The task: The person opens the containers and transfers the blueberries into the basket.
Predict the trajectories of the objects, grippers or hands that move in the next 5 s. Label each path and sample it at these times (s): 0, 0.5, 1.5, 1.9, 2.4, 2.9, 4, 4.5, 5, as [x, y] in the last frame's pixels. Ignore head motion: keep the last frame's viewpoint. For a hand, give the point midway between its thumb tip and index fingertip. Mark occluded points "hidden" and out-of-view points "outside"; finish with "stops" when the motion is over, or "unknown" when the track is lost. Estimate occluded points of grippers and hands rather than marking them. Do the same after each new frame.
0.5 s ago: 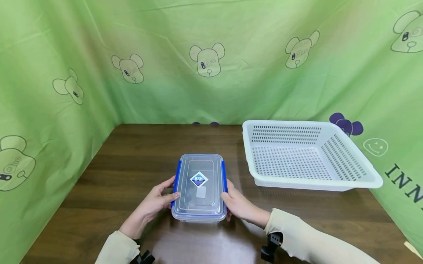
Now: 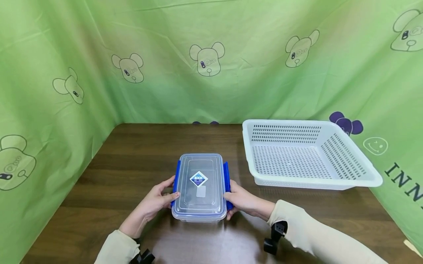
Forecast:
clear plastic lid with diamond label: [200, 185] [200, 185] [200, 185] [200, 185] [200, 185] [200, 185] [201, 185] [200, 183] [193, 177]
left hand: [190, 185] [189, 185] [188, 181] [189, 180] [190, 179] [187, 181] [188, 189] [187, 187] [178, 182]

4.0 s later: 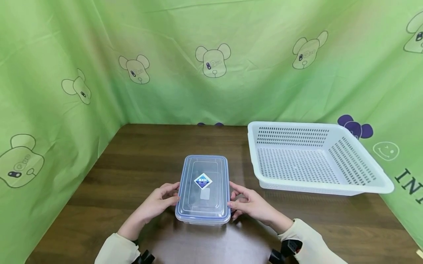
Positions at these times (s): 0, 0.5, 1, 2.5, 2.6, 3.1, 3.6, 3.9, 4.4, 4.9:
clear plastic lid with diamond label: [204, 187] [203, 184] [197, 178] [135, 191] stops
left hand: [191, 190] [191, 188] [182, 183] [128, 193] [125, 195] [124, 194] [131, 183] [158, 181] [184, 190] [190, 195]
right hand: [239, 193] [239, 191] [233, 185] [157, 197] [155, 198] [150, 201] [169, 184] [192, 166] [210, 164] [206, 176]

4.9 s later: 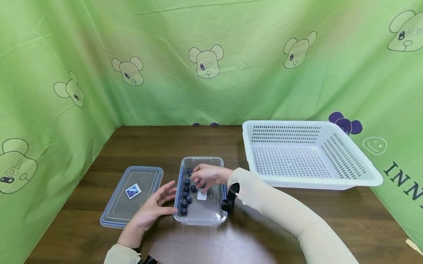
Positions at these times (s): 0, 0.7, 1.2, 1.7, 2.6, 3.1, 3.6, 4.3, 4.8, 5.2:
blueberry: [193, 188] [193, 189] [194, 189] [193, 182] [214, 159] [240, 142] [257, 143] [258, 162] stops
right hand: [203, 176] [201, 188] [204, 190] [204, 182] [225, 158] [251, 141] [268, 142] [267, 162] [268, 159] [265, 147]

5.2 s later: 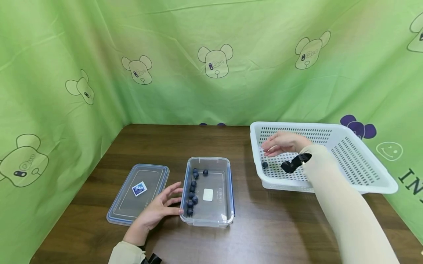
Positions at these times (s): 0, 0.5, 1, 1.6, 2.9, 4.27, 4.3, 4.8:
blueberry: [194, 183] [194, 183] [194, 183] [194, 183] [194, 184] [221, 154] [223, 152] [247, 145]
right hand: [273, 149] [261, 141] [232, 156] [208, 181] [204, 187] [232, 153] [234, 152] [259, 144]

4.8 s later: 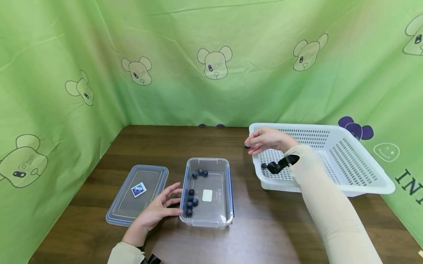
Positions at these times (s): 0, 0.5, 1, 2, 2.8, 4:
blueberry: [247, 146] [268, 150] [271, 161] stops
right hand: [258, 145] [277, 150] [281, 160] [281, 162] [270, 139] [217, 168]

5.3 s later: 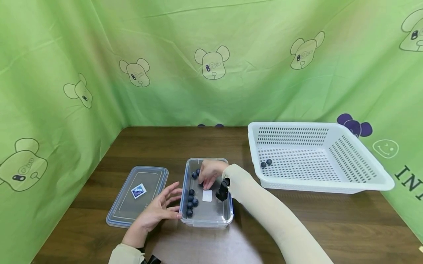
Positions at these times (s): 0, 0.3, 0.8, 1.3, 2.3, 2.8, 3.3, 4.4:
blueberry: [202, 183] [202, 183] [208, 165] [231, 151] [273, 164] [271, 168] [271, 168] hidden
right hand: [211, 183] [211, 183] [219, 166] [242, 152] [281, 163] [281, 169] [279, 156] [225, 159]

